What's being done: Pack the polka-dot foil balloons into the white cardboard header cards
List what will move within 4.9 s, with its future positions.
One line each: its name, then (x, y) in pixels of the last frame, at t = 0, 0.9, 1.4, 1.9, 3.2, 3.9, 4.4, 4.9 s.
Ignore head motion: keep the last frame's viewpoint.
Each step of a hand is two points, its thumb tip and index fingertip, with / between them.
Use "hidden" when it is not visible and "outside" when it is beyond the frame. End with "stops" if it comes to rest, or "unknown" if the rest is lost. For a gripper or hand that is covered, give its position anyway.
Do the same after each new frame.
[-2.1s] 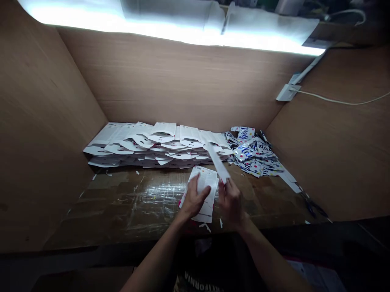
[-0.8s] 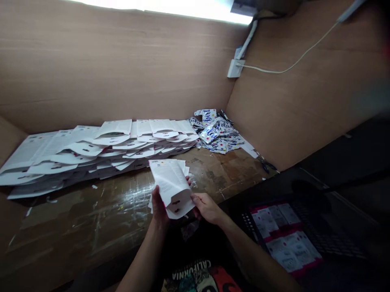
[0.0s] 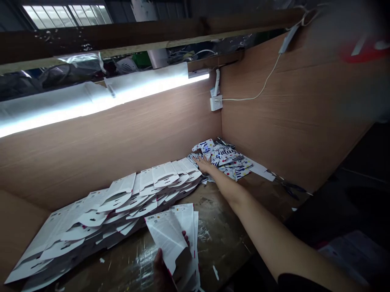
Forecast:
white cardboard header card: (169, 239) (173, 242) (171, 241) (162, 241) (179, 240) (167, 259) (67, 229) (67, 229)
polka-dot foil balloon: hidden hidden (245, 202) (251, 214) (196, 290) outside hidden hidden
pile of polka-dot foil balloons: (221, 159) (231, 175) (239, 175) stops
left hand: (163, 251)/(180, 235) (164, 246)/(183, 232) (162, 248)/(181, 233) (143, 257)/(169, 228) (169, 246)/(194, 233) (165, 270)/(172, 258) (121, 231)/(116, 231) (170, 255)/(166, 258)
right hand: (197, 169)/(193, 158) (229, 198)/(217, 195) (248, 214)/(247, 194) (262, 230)/(260, 224) (207, 285)/(193, 268) outside outside/(187, 269) outside/(189, 285)

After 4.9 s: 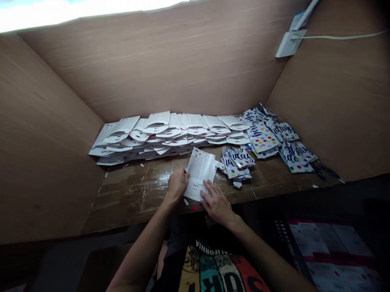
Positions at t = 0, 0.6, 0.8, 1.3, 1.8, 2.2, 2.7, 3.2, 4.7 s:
white cardboard header card: (200, 174) (195, 178) (198, 175) (194, 172) (195, 163) (196, 165) (198, 165) (232, 117) (232, 117)
white cardboard header card: hidden hidden hidden hidden hidden hidden hidden (202, 186) (190, 170)
polka-dot foil balloon: hidden (239, 157) (239, 157) (241, 155) (212, 187) (206, 184) hidden hidden hidden
left hand: (190, 174)/(187, 175) (184, 174)/(203, 174) (187, 171)/(209, 169) (184, 166)/(203, 163) (187, 162)/(204, 157) (187, 164)/(206, 161) (186, 170)/(206, 168) (201, 179)/(192, 169) (178, 165)/(194, 161)
right hand: (203, 202)/(200, 193) (214, 186)/(209, 185) (218, 184)/(214, 191) (249, 157)/(246, 154) (224, 195)/(218, 194) (199, 201)/(197, 184) (189, 197)/(192, 191) (163, 161)/(165, 156) (247, 177)/(242, 171)

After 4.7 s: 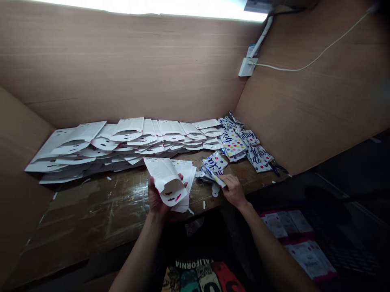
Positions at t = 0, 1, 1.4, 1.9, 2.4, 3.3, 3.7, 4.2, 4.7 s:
white cardboard header card: (166, 181) (172, 174) (163, 185) (66, 208) stops
white cardboard header card: hidden hidden hidden (174, 188) (168, 186) (168, 181) (168, 178) (146, 177) (159, 175)
polka-dot foil balloon: (214, 172) (184, 191) hidden hidden hidden hidden hidden hidden hidden
polka-dot foil balloon: hidden (213, 169) (213, 169) (213, 169) (213, 169) (216, 162) (206, 168) (190, 194) (172, 204)
left hand: (154, 177)/(172, 170) (165, 175)/(187, 172) (172, 188)/(173, 185) (126, 194)/(118, 190) (155, 184)/(157, 187) (154, 178)/(176, 173) (153, 175)/(173, 169) (135, 176)/(155, 169) (149, 177)/(171, 173)
right hand: (223, 181)/(218, 176) (178, 212)/(178, 193) (168, 221)/(169, 209) (172, 223)/(172, 201) (183, 204)/(185, 190) (213, 167)/(214, 161) (221, 171)/(215, 163) (217, 190)/(204, 182) (181, 216)/(169, 201)

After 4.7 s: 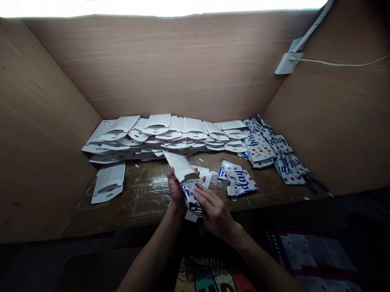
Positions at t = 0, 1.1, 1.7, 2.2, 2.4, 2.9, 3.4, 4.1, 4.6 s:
white cardboard header card: (181, 168) (123, 183) stops
white cardboard header card: hidden (189, 194) (193, 186) (192, 187) (194, 185) (194, 184) (195, 186) (194, 175) (188, 174)
polka-dot foil balloon: (240, 180) (240, 180) (240, 180) (240, 180) (240, 180) (240, 180) (240, 180) (214, 203) (208, 197)
left hand: (174, 168)/(193, 168) (98, 191)/(86, 188) (183, 187)/(179, 190) unknown
right hand: (200, 211)/(191, 194) (194, 221)/(194, 201) (199, 214)/(199, 200) (206, 203)/(202, 207) (206, 203)/(203, 203) (212, 192)/(207, 197) (216, 192)/(214, 202) (229, 204)/(225, 200) (217, 200)/(207, 194)

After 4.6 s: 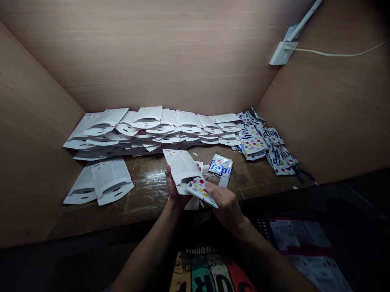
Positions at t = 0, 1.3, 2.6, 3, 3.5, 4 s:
white cardboard header card: (182, 169) (118, 180) stops
white cardboard header card: hidden (183, 185) (176, 176) (174, 179) (178, 169) (177, 180)
polka-dot foil balloon: (221, 167) (221, 167) (222, 165) (217, 170) (193, 195) (181, 213)
right hand: (210, 194)/(201, 189) (184, 217)/(180, 198) (209, 174)/(211, 170) (219, 167)/(220, 165) (201, 204)/(192, 197) (186, 217)/(176, 207)

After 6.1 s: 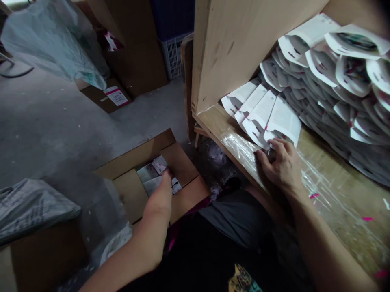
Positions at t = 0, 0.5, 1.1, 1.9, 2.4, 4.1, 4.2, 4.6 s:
stack of white header cards: (158, 170) (158, 168) (278, 212) outside outside outside outside outside
right hand: (259, 153)/(266, 141) (262, 153)/(271, 141) (301, 216)/(284, 185) outside outside unknown

